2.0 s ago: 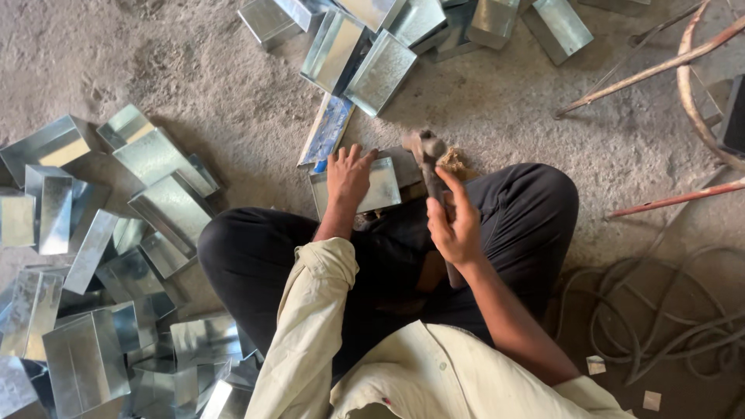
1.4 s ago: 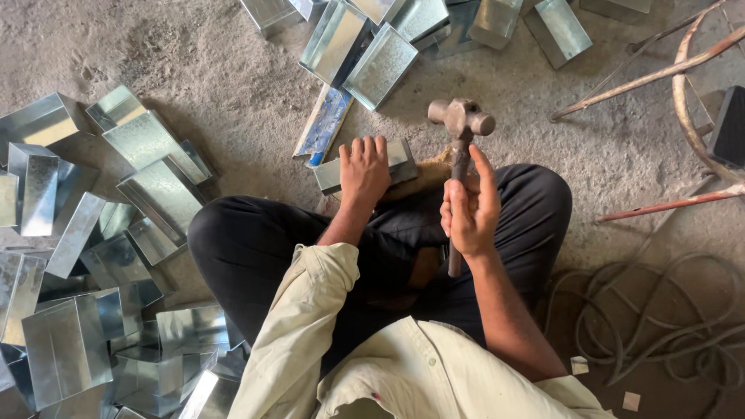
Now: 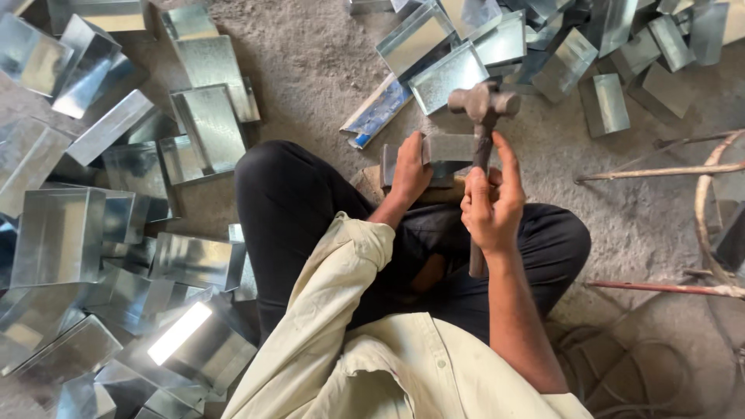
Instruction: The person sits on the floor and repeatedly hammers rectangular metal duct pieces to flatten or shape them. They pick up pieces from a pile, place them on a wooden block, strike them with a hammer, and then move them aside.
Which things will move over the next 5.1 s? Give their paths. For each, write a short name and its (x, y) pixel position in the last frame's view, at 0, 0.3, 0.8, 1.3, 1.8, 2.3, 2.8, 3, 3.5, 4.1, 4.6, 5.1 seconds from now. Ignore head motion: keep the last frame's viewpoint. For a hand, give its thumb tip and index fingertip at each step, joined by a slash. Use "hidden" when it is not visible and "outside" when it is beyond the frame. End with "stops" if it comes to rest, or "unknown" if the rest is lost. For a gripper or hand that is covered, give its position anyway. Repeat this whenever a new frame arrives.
ball-peen hammer: (482, 157) (466, 160) (516, 188) (526, 198) (488, 194) (478, 208) (471, 233) (531, 227) (493, 227) (481, 228) (455, 228) (466, 230)
rectangular sheet-metal box: (447, 156) (445, 152) (407, 160) (410, 143) (406, 143) (403, 166) (446, 154) (442, 156) (444, 160) (400, 139) (413, 147) (419, 171)
left hand: (425, 165)/(420, 134) (422, 160)/(417, 130) (425, 151)/(430, 141) (438, 180)/(421, 164) (420, 172)/(421, 159) (436, 149)/(418, 165) (413, 140)/(415, 156) (410, 146)/(414, 158) (410, 148)/(419, 156) (430, 165)/(432, 150) (405, 156)/(406, 130) (403, 164)/(398, 148)
right hand: (477, 173)/(493, 136) (461, 169)/(473, 136) (512, 192)/(528, 161) (517, 215)/(543, 187) (482, 207)/(497, 182) (476, 216)/(493, 188) (465, 250)/(481, 218) (513, 253)/(551, 219) (485, 242)/(503, 209) (473, 226)/(491, 200) (449, 225)/(462, 205) (454, 227)/(470, 205)

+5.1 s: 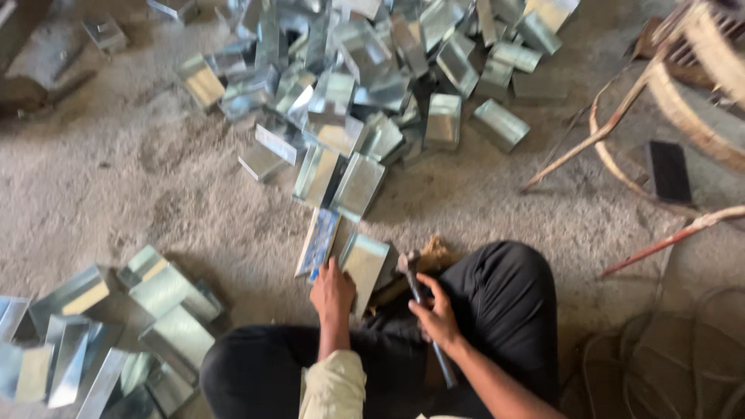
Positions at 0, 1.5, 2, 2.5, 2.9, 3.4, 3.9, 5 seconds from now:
ball-peen hammer: (424, 305) (394, 304) (378, 284) (378, 297) (396, 302) (404, 295) (397, 285) (384, 265)
rectangular sheet-metal box: outside outside outside (73, 403) (315, 264) (344, 277) (341, 290) (364, 262)
left hand: (345, 275)/(335, 264) outside outside (149, 414)/(127, 398) (322, 275)/(307, 270) (355, 265)/(349, 241) (345, 268)/(353, 259) (363, 276)/(349, 259)
right hand: (411, 308)/(417, 280) (384, 314)/(390, 280) (371, 295)/(375, 270) (371, 301)/(374, 287) (387, 301)/(390, 285) (393, 299)/(409, 273) (393, 302)/(403, 267) (386, 296)/(390, 256)

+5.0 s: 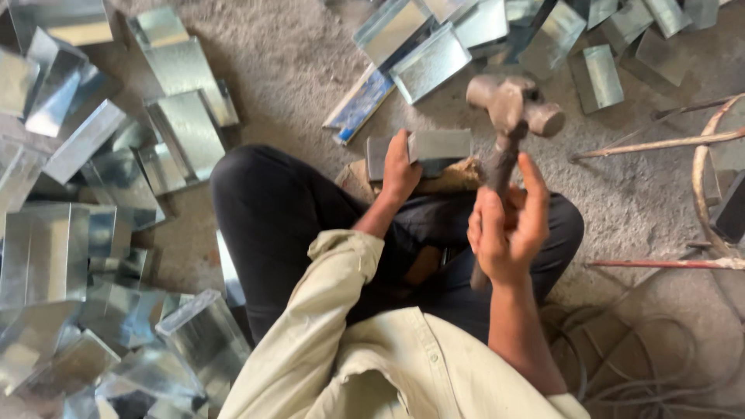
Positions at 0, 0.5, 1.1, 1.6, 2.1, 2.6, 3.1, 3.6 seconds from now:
ball-peen hammer: (503, 163) (438, 171) (505, 175) (482, 193) (463, 196) (462, 190) (477, 202) (479, 211)
rectangular sheet-metal box: (440, 149) (440, 151) (397, 162) (403, 167) (398, 138) (401, 141) (404, 157) (404, 166)
left hand: (413, 162)/(410, 138) (418, 159)/(415, 133) (411, 151)/(412, 143) (407, 148)/(410, 135) (415, 174)/(400, 161) (410, 169)/(400, 155) (420, 146)/(404, 153) (421, 138)/(401, 155)
right hand: (486, 197)/(516, 156) (443, 178)/(452, 143) (498, 200)/(518, 166) (477, 205)/(492, 178) (454, 210)/(473, 183) (459, 195)/(470, 172) (468, 218)/(487, 195) (473, 215)/(489, 188)

